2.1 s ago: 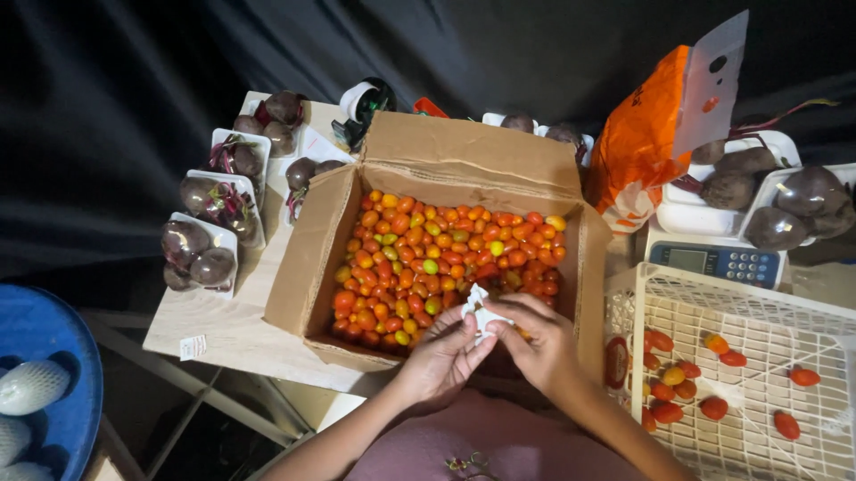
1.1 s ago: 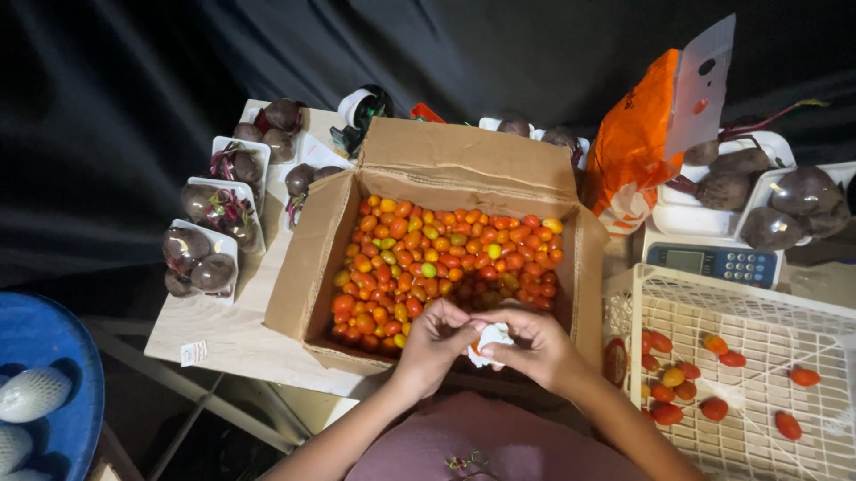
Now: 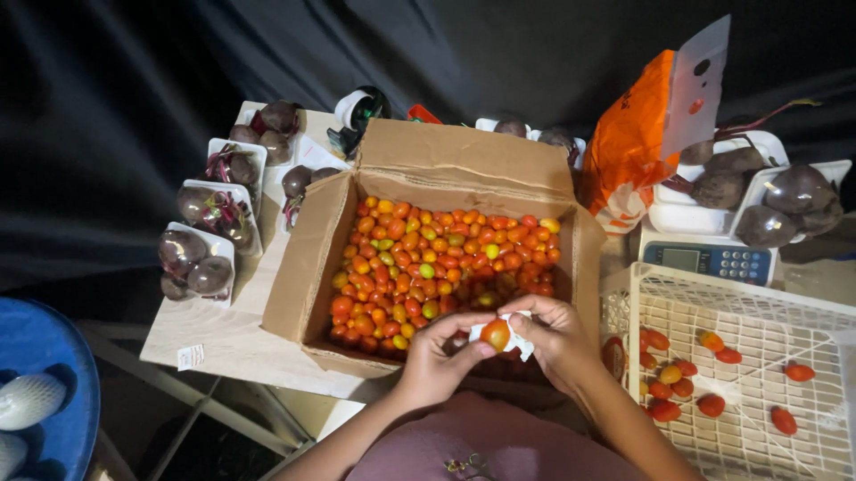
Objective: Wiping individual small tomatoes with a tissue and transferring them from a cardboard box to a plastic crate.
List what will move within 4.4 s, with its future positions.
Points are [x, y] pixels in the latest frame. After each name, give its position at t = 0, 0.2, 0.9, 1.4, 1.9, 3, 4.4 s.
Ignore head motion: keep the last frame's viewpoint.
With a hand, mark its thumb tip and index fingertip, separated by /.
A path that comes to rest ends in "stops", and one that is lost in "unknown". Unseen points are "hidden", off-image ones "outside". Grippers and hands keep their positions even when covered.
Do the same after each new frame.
crumpled white tissue: [514, 338] [504, 334] [512, 344] [579, 322] [743, 380] [520, 325] [518, 341]
small orange tomato: [495, 334] [483, 321] [489, 345] [559, 323] hidden hidden hidden
small red-orange tomato: hidden hidden hidden hidden hidden [503, 313] [496, 333]
left hand: [492, 346]/[491, 317] [477, 332]/[477, 312] [494, 353]/[492, 328] [473, 313]/[468, 280] [404, 232]/[387, 220] [504, 333]/[499, 309] [491, 334]/[492, 321]
right hand: [506, 321]/[501, 313] [491, 336]/[488, 304] [500, 327]/[492, 321] [580, 325]/[579, 310] [722, 357]/[719, 363] [524, 315]/[500, 285] [509, 336]/[515, 340]

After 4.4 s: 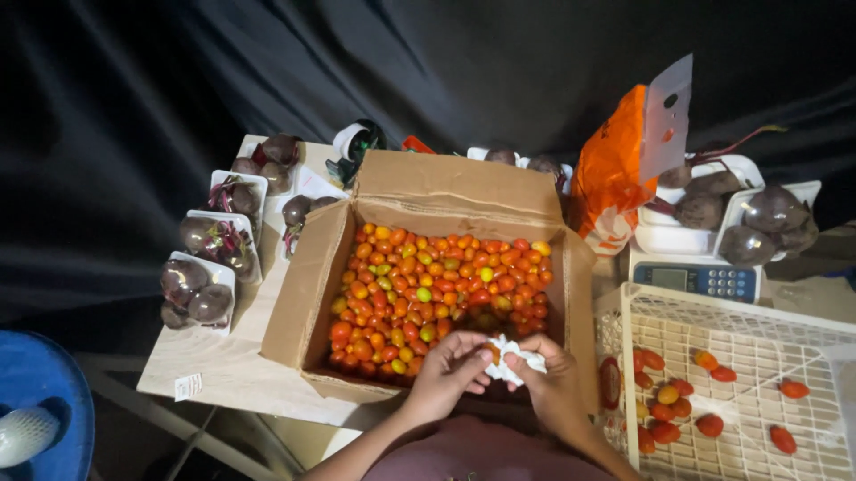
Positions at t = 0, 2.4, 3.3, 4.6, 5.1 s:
crumpled white tissue: [515, 362] [505, 310] [478, 319] [469, 300] [513, 308]
small red-orange tomato: [494, 354] [486, 314] hidden [485, 315] [502, 306]
left hand: [489, 355]/[489, 343] [483, 301]/[493, 301] [467, 310]/[475, 309] [455, 296]/[469, 318] [484, 310]/[501, 334]
right hand: [506, 357]/[512, 361] [504, 323]/[499, 294] [485, 312]/[473, 307] [477, 321]/[466, 298] [490, 315]/[491, 284]

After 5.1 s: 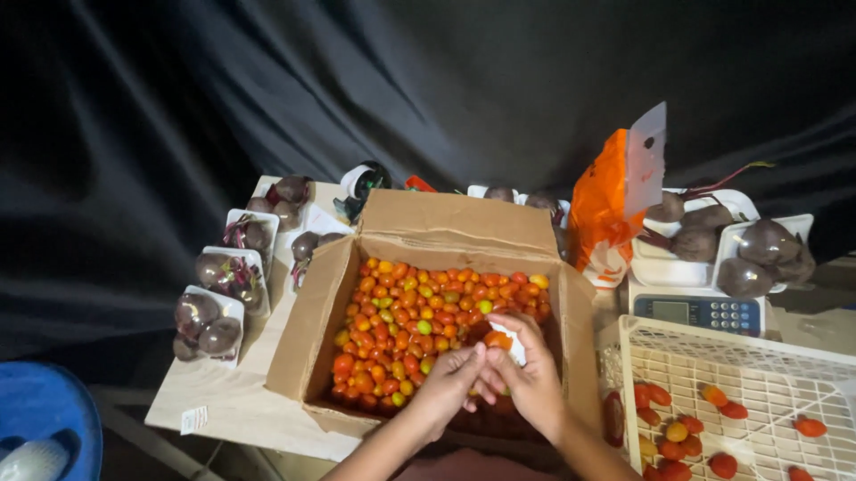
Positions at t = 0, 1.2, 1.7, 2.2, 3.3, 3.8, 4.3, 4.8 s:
crumpled white tissue: [512, 343] [508, 364] [523, 363] hidden [477, 327] [495, 336] [483, 339] [499, 342]
small red-orange tomato: [498, 342] [503, 362] [501, 357] [677, 386] hidden [684, 410] stops
left hand: [484, 345]/[502, 369] [508, 381]/[494, 344] [501, 383]/[519, 379] [396, 309]/[394, 301] [490, 341]/[491, 337] [486, 348]/[480, 332] [482, 345]/[480, 320] [489, 346]/[481, 328]
right hand: [490, 350]/[490, 320] [506, 352]/[483, 325] [502, 370]/[498, 343] [682, 402]/[694, 377] [497, 344]/[479, 328] [506, 332]/[495, 316] [506, 351]/[484, 342] [513, 339]/[503, 324]

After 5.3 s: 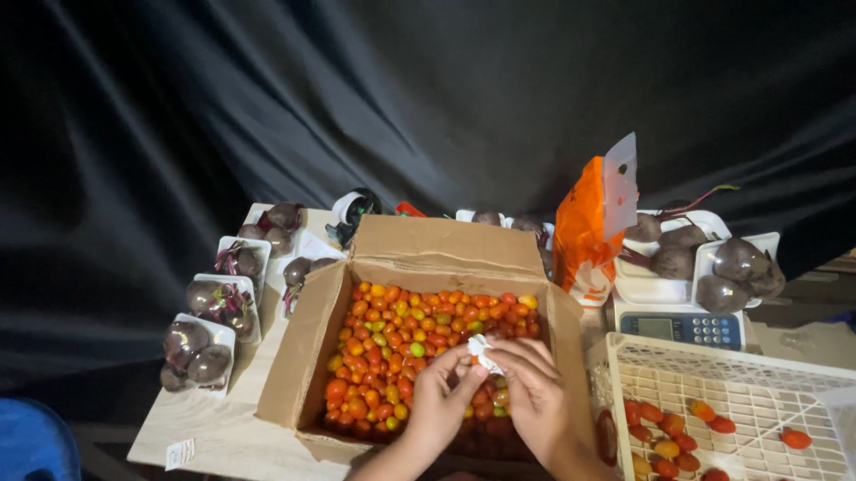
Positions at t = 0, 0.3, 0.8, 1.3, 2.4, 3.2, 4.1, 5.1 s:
crumpled white tissue: [483, 354] [477, 363] [476, 361] [482, 362] [478, 374] [458, 390] [463, 409] [411, 395]
small orange tomato: [476, 362] [475, 363] [474, 364] [473, 365] [477, 367] [471, 388] [486, 417] hidden
left hand: [486, 368]/[488, 350] [482, 376]/[483, 357] [479, 373]/[472, 348] [477, 374]/[467, 355] [468, 384]/[477, 375] [461, 393]/[471, 374] [468, 413]/[457, 407] [397, 373]/[411, 376]
right hand: [506, 362]/[485, 352] [506, 372]/[480, 362] [497, 370]/[474, 364] [498, 367]/[478, 354] [484, 377]/[477, 364] [477, 390]/[483, 370] [488, 416]/[485, 406] [503, 319]/[498, 311]

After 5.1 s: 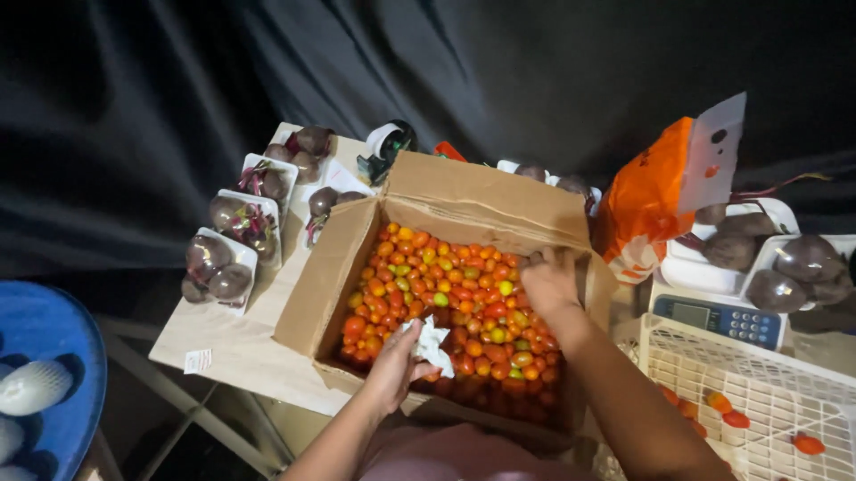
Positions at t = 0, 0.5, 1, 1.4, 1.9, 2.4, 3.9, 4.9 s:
crumpled white tissue: [431, 345] [460, 344] [469, 331] [476, 341] [484, 347] [476, 346] [499, 334] [495, 341]
small red tomato: hidden [467, 338] [474, 331] [475, 337] [486, 344] [483, 345] [490, 324] [492, 329]
left hand: [421, 321]/[433, 325] [453, 318]/[464, 325] [465, 329]/[480, 322] [464, 330]/[477, 331] [479, 338]/[487, 330] [476, 340]/[476, 335] [490, 333]/[489, 320] [486, 327]/[492, 319]
right hand: [532, 282]/[527, 273] [464, 347]/[464, 334] [485, 366]/[486, 327] [495, 353]/[487, 332] [484, 371]/[487, 314] [496, 350]/[487, 336] [506, 336]/[508, 326] [495, 355]/[506, 346]

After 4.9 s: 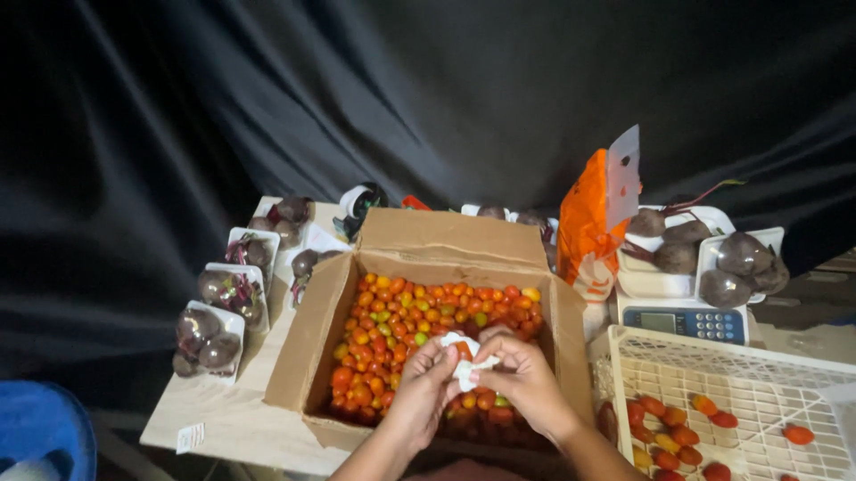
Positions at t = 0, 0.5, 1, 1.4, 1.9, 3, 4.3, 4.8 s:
crumpled white tissue: [467, 362] [480, 363] [483, 366] [478, 359] [485, 364] [475, 377] stops
small red tomato: [463, 351] [470, 359] [473, 366] [470, 348] [482, 371] [480, 377] [474, 390] [483, 377]
left hand: [456, 350]/[463, 342] [463, 355]/[462, 336] [468, 359]/[471, 353] [466, 356]/[473, 344] [492, 383]/[483, 352] [482, 390]/[478, 347] [465, 376]/[464, 367] [474, 373]/[471, 364]
right hand: [468, 376]/[477, 364] [483, 356]/[483, 345] [481, 364]/[499, 349] [479, 363]/[478, 359] [484, 353]/[484, 346] [482, 355]/[475, 363] [466, 405]/[473, 381] [478, 385]/[485, 368]

